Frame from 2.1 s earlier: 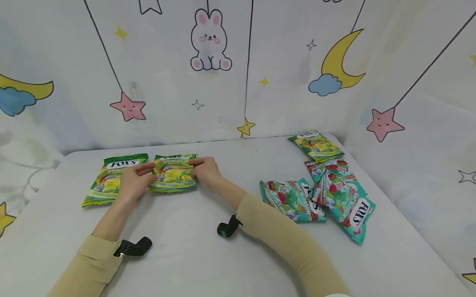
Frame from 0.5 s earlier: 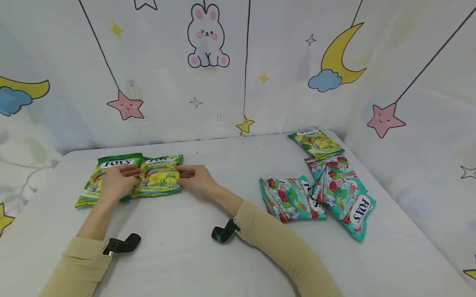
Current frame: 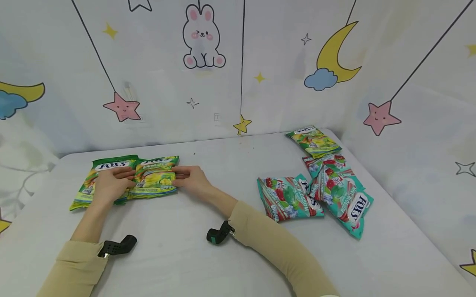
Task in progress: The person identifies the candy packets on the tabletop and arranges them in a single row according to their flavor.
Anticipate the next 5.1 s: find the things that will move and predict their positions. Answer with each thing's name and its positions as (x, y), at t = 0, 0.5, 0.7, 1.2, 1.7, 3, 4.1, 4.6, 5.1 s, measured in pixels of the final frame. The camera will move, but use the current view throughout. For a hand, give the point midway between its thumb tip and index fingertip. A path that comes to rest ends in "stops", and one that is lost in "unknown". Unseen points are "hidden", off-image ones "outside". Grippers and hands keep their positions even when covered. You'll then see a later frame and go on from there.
left hand: (134, 175) (134, 175) (134, 174) (133, 171) (159, 163) (249, 150) (298, 144) (307, 142) (302, 143)
right hand: (171, 176) (171, 176) (171, 176) (181, 171) (196, 161) (270, 131) (329, 131) (335, 137) (333, 138)

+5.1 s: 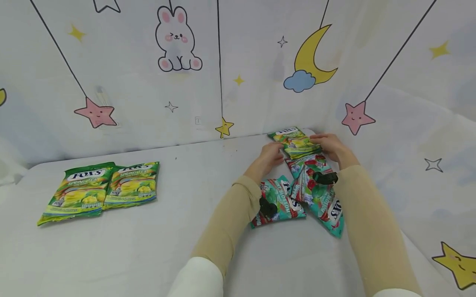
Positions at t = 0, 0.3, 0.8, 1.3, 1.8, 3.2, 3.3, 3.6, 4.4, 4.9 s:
green and yellow Fox's candy packet: (295, 144) (293, 143) (291, 143) (291, 145) (290, 145) (277, 150) (275, 150) (271, 150) (263, 152) (257, 152)
left hand: (283, 144) (284, 143) (281, 145) (280, 146) (279, 148) (263, 149) (261, 150) (256, 150) (250, 152) (243, 152)
right hand: (313, 138) (310, 140) (307, 140) (305, 139) (304, 139) (291, 144) (290, 144) (285, 144) (279, 146) (274, 146)

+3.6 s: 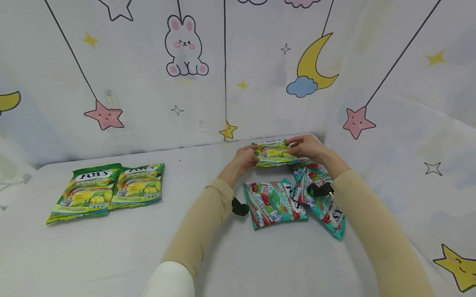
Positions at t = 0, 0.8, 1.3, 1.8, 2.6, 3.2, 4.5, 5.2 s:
green and yellow Fox's candy packet: (274, 153) (267, 154) (261, 155) (252, 156) (240, 158) (226, 163) (200, 173) (191, 178)
left hand: (260, 153) (253, 155) (247, 155) (237, 156) (224, 158) (210, 163) (183, 173) (174, 177)
right hand: (288, 147) (282, 149) (277, 149) (267, 149) (254, 152) (241, 156) (215, 166) (207, 172)

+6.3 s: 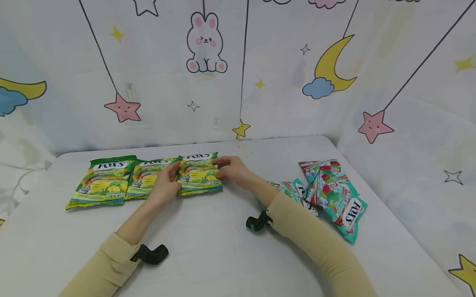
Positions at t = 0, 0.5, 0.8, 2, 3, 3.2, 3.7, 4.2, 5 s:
green and yellow Fox's candy packet: (199, 174) (196, 174) (193, 173) (187, 173) stops
left hand: (179, 173) (176, 172) (174, 172) (167, 171) (169, 166) (175, 162) (215, 163) (249, 169) (286, 179)
right hand: (214, 170) (211, 170) (208, 170) (201, 169) (214, 169) (224, 167) (249, 167) (273, 166) (296, 164)

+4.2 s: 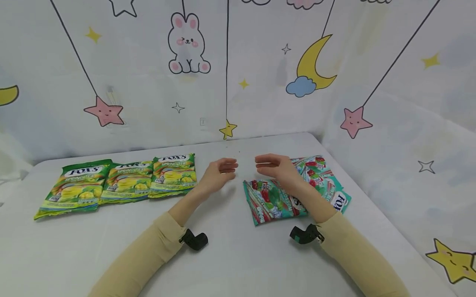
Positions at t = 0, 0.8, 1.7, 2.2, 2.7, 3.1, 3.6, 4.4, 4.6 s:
teal Fox's mint candy packet: (274, 200) (274, 200) (279, 196) (271, 189) (264, 181) (262, 176) (264, 173) (268, 168) (268, 166)
left hand: (237, 168) (273, 176) (272, 179) (260, 173) (250, 166) (245, 163) (247, 159) (252, 158) (253, 159)
right hand: (259, 164) (282, 162) (283, 163) (284, 162) (283, 162) (278, 164) (276, 164) (276, 161) (276, 160)

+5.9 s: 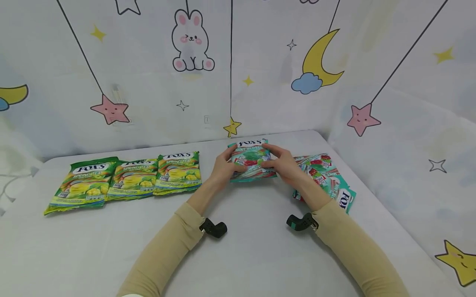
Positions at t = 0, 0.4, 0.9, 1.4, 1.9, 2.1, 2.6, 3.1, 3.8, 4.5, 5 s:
teal Fox's mint candy packet: (251, 161) (246, 160) (236, 161) (225, 163) stops
left hand: (244, 155) (238, 155) (228, 156) (218, 159) (213, 163) (212, 163) (211, 164) (211, 166) (211, 167) (212, 161) (234, 159)
right hand: (264, 154) (257, 154) (247, 154) (236, 157) (233, 159) (232, 160) (232, 160) (232, 161) (232, 162) (233, 161) (257, 155)

